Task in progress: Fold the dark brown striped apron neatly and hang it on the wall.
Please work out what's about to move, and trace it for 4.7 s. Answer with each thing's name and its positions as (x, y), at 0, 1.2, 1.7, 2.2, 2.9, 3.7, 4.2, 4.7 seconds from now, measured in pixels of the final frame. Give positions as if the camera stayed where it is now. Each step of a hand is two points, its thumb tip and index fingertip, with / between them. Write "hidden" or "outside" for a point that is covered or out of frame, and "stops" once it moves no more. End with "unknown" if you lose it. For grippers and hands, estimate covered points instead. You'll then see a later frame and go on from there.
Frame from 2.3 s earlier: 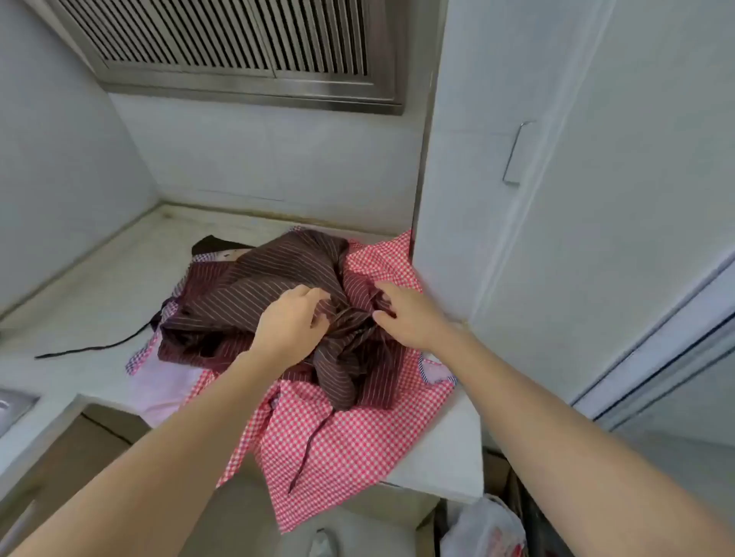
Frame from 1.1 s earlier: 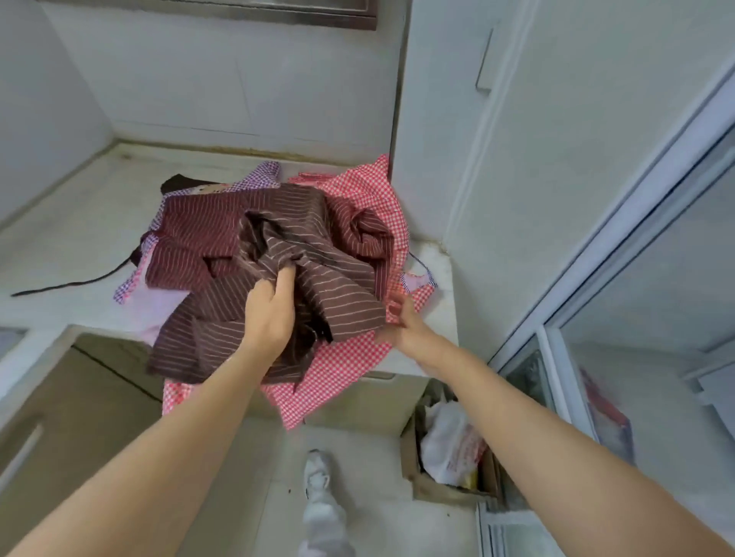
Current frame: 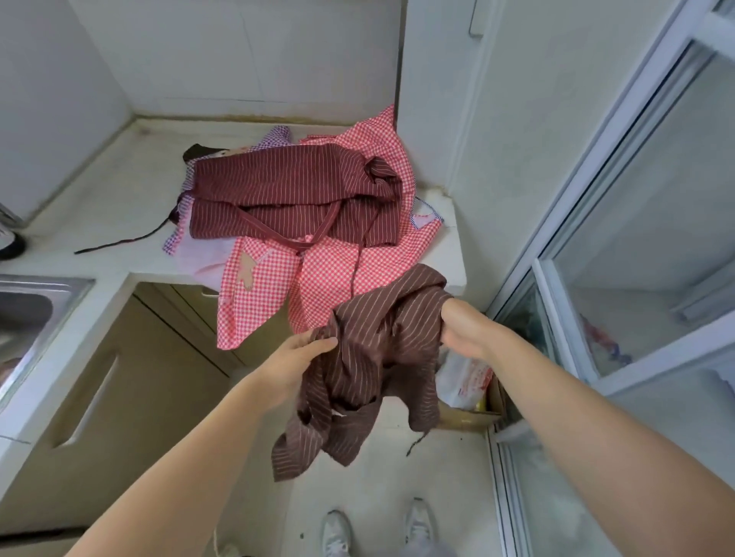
dark brown striped apron: (367, 362) (418, 389) (371, 375) (369, 373) (361, 406) (353, 469) (344, 482) (347, 424)
left hand: (339, 341)/(342, 339) (386, 386)/(390, 409) (322, 337)/(327, 324) (337, 321)/(352, 315) (292, 348)/(302, 357) (267, 413)/(265, 410) (263, 477)/(255, 485) (263, 383)/(259, 355)
right hand: (423, 294)/(405, 294) (410, 328)/(395, 319) (432, 341)/(438, 315) (397, 340)/(398, 297) (433, 372)/(434, 369) (409, 393)/(404, 379) (418, 463)/(414, 463) (404, 361)/(402, 369)

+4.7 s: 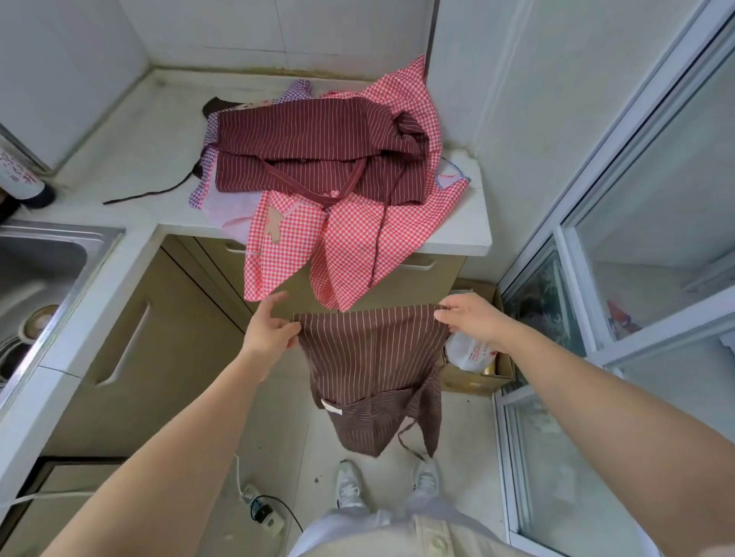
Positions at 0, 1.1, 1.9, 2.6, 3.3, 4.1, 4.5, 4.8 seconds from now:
dark brown striped apron: (377, 368) (390, 372) (360, 344) (313, 339) (332, 243) (285, 202) (297, 178) (280, 196)
left hand: (296, 327)/(292, 302) (367, 315)/(373, 309) (353, 309)/(340, 297) (324, 275)/(319, 265) (278, 148)/(283, 157) (277, 143)/(271, 144) (257, 130)/(260, 131) (226, 146)/(233, 148)
right hand: (432, 312)/(430, 320) (385, 308)/(385, 301) (374, 277)/(379, 288) (328, 271)/(334, 273) (362, 230)/(367, 234) (312, 193)/(315, 194) (354, 141)/(353, 144) (329, 164)/(337, 156)

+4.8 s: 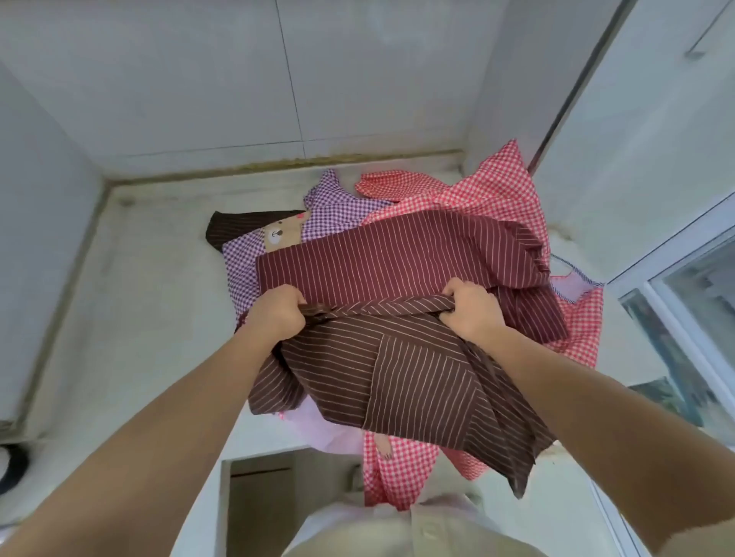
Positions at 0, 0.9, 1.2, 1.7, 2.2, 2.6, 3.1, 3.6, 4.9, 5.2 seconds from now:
dark brown striped apron: (396, 377) (427, 383) (427, 369) (430, 376) (427, 378) (420, 386) (414, 400) (453, 457) outside outside
left hand: (295, 320)/(305, 319) (403, 286)/(400, 300) (395, 275)/(388, 291) (414, 264)/(400, 285) (404, 264)/(414, 284) (424, 292)/(420, 288) (420, 304)/(427, 305) (451, 374)/(460, 386) outside outside
right hand: (443, 311)/(445, 293) (436, 348)/(418, 343) (440, 293)/(429, 286) (436, 308)/(436, 306) (447, 296)/(434, 265) (433, 286)/(417, 254) (440, 314)/(432, 286) (486, 404)/(485, 360) (567, 552)/outside outside

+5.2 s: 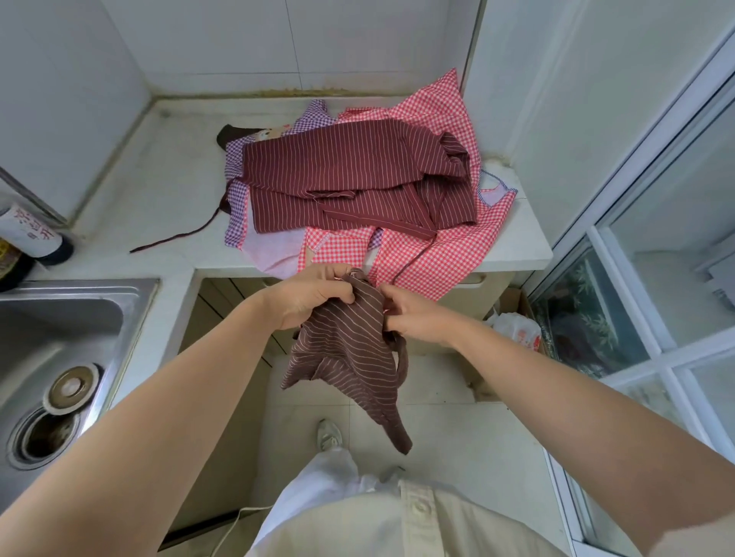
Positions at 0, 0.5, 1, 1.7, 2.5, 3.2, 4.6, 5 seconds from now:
dark brown striped apron: (354, 345) (354, 342) (366, 338) (382, 338) (364, 234) (350, 216) (358, 204) (363, 199)
left hand: (353, 304)/(366, 298) (340, 301)/(348, 291) (325, 291)/(333, 282) (301, 305)/(300, 296) (252, 173)/(258, 175) (299, 149)/(279, 141) (398, 151)/(396, 147) (404, 141)/(397, 142)
right hand: (376, 326)/(360, 306) (388, 322)/(386, 320) (437, 333)/(444, 330) (456, 328)/(462, 326) (453, 178)/(452, 191) (426, 156)/(435, 157) (443, 160)/(446, 156) (446, 145)/(449, 150)

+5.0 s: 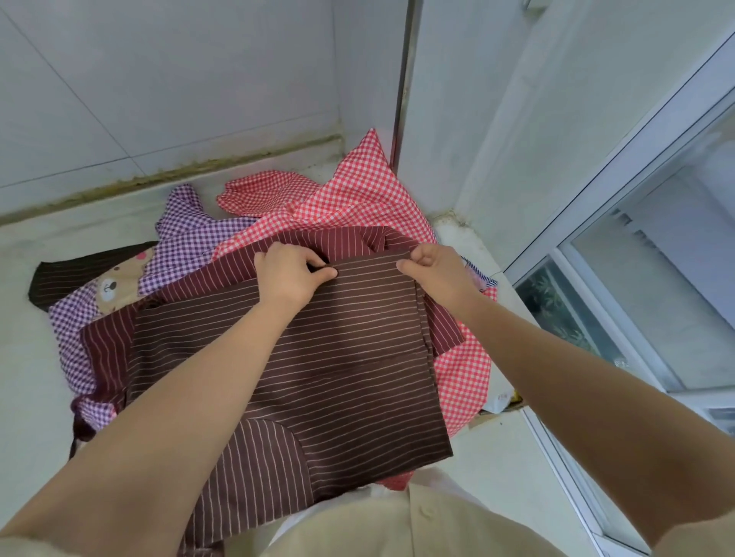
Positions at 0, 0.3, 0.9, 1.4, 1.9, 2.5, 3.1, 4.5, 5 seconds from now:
dark brown striped apron: (304, 379) (301, 380) (306, 385) (320, 362) (319, 367) (288, 360) (309, 372) (297, 393) (306, 389)
left hand: (333, 262)/(322, 259) (323, 263)/(313, 256) (379, 272)/(372, 269) (381, 246)/(372, 243) (390, 306)/(383, 292) (378, 318)/(372, 288) (295, 403)/(239, 378) (177, 519)/(179, 519) (113, 492)/(98, 500)
right hand: (397, 261)/(403, 268) (397, 331)/(402, 329) (395, 331)/(405, 321) (414, 295)/(415, 306) (416, 342)/(427, 359) (447, 371)/(459, 350) (387, 339)/(404, 307) (224, 429)/(227, 370) (277, 416)/(279, 357)

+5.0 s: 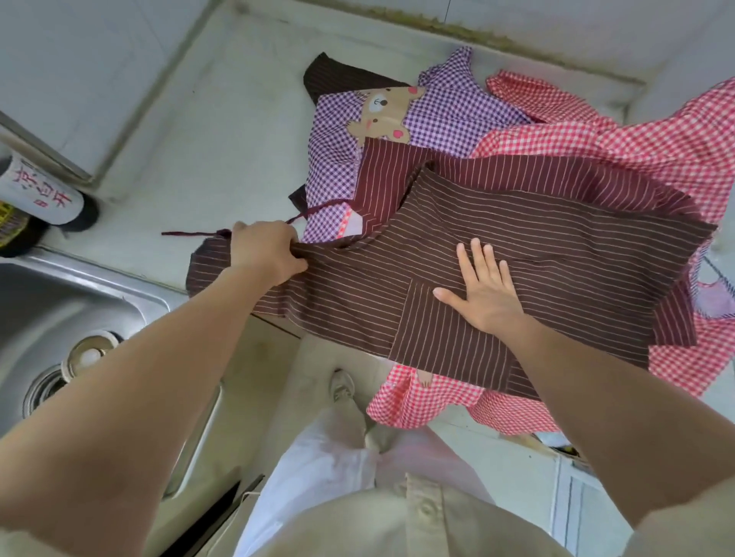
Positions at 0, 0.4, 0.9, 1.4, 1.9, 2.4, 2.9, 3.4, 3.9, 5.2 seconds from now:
dark brown striped apron: (482, 281) (479, 269) (452, 266) (457, 264) (428, 266) (425, 260) (412, 253) (425, 248) (411, 246) (439, 253)
left hand: (305, 250)/(292, 248) (274, 238)/(259, 222) (262, 228)/(261, 218) (248, 214)/(230, 230) (236, 262)/(237, 240) (224, 272)/(220, 274) (212, 253)/(228, 253) (241, 246)/(249, 232) (238, 230)/(241, 243) (278, 222)/(275, 215)
right hand: (436, 288)/(462, 245) (414, 234)/(445, 194) (356, 253)/(383, 209) (345, 237)/(354, 203) (255, 237)/(266, 233) (263, 238)/(266, 236) (238, 240)/(239, 238) (254, 246)/(253, 244) (236, 228)/(237, 216) (343, 210)/(342, 210)

